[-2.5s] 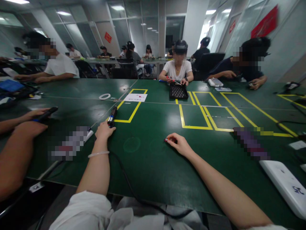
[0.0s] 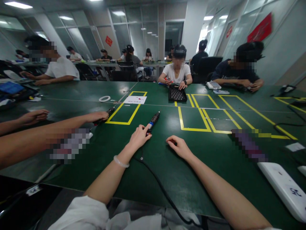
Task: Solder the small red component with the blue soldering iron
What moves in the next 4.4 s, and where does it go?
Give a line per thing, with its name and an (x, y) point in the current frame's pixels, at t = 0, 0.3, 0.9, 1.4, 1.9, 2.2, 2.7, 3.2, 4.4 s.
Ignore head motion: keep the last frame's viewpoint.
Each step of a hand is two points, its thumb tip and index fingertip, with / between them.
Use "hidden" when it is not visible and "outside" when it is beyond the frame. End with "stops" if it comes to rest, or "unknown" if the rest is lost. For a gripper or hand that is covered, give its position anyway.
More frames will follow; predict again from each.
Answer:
blue and black corded soldering iron: (151, 124) (124, 119) (110, 120) stops
small red component: hidden hidden hidden (111, 123) (165, 143) stops
left hand: (151, 135)/(150, 125) (124, 129)/(122, 121) (110, 127)/(108, 125) (115, 124)/(113, 122) (165, 144)/(167, 139) (165, 143)/(165, 140) (165, 145)/(164, 142) (166, 143)/(164, 141) (116, 128)/(109, 124)

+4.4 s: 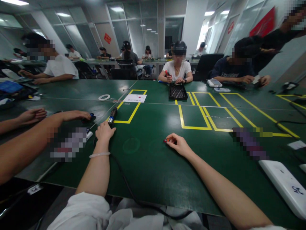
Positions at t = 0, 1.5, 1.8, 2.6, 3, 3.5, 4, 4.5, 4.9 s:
blue and black corded soldering iron: (111, 119) (167, 129) (167, 128) (133, 119) (113, 119) stops
left hand: (116, 127)/(109, 123) (166, 144)/(166, 132) (167, 143)/(166, 131) (132, 129)/(130, 121) (114, 128)/(110, 123) (112, 127)/(109, 128) (147, 130)/(148, 129) (168, 144)/(169, 139) (168, 144)/(169, 138)

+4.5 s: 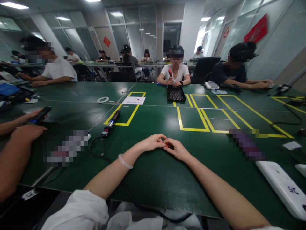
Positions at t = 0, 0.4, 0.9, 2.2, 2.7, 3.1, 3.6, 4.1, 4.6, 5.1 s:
blue and black corded soldering iron: (111, 123) (111, 123) (111, 123) (113, 120) (113, 123) (130, 123) (160, 130) (162, 131) (162, 130) (132, 123)
left hand: (166, 146)/(167, 141) (166, 146)/(167, 140) (166, 145)/(164, 142) (126, 126)/(121, 119) (117, 133)/(113, 127) (135, 133)/(130, 127) (161, 145)/(160, 132) (163, 147)/(163, 134) (162, 143)/(161, 132) (132, 132)/(129, 124)
right hand: (164, 148)/(162, 147) (165, 146)/(165, 144) (165, 145)/(165, 141) (167, 144)/(166, 141) (167, 144)/(166, 142) (166, 143)/(166, 141) (168, 142)/(168, 142) (166, 144)/(165, 144) stops

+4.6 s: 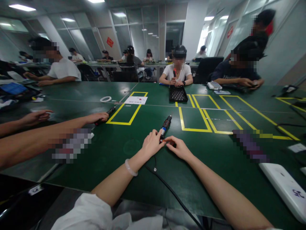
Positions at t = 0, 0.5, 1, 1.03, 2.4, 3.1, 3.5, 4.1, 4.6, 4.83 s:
blue and black corded soldering iron: (164, 129) (134, 122) (114, 121) stops
left hand: (164, 142)/(163, 131) (135, 131)/(132, 123) (115, 130)/(111, 124) (115, 130)/(110, 124) (166, 146)/(168, 139) (168, 146)/(166, 143) (167, 144)/(165, 142) (164, 142)/(163, 139) (117, 129)/(111, 125) (118, 131)/(112, 127)

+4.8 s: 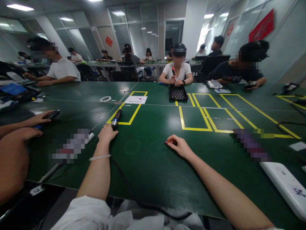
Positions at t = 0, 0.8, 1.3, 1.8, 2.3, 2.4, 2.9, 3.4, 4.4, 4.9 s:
blue and black corded soldering iron: (115, 121) (152, 125) (165, 130) (165, 130) (166, 129) (165, 129) (148, 123) (117, 122) stops
small red component: (166, 142) (166, 141) (167, 141) (166, 141) (167, 140) hidden hidden hidden (114, 125) (157, 132)
left hand: (118, 131)/(112, 127) (153, 138)/(150, 130) (166, 145)/(165, 133) (167, 145)/(165, 132) (167, 143)/(165, 131) (166, 142)/(164, 130) (146, 133)/(145, 124) (118, 129)/(114, 122) (115, 127)/(113, 127) (156, 133)/(157, 131)

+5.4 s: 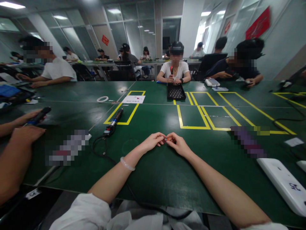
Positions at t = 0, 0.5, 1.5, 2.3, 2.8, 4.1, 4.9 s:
blue and black corded soldering iron: (113, 122) (113, 122) (114, 121) (129, 123) (161, 127) (163, 128) (116, 123)
left hand: (165, 138)/(166, 139) (166, 142)/(165, 139) (121, 129)/(114, 123) (133, 133)/(128, 128) (162, 142)/(160, 132) (165, 140)/(162, 129) (118, 130)/(113, 126)

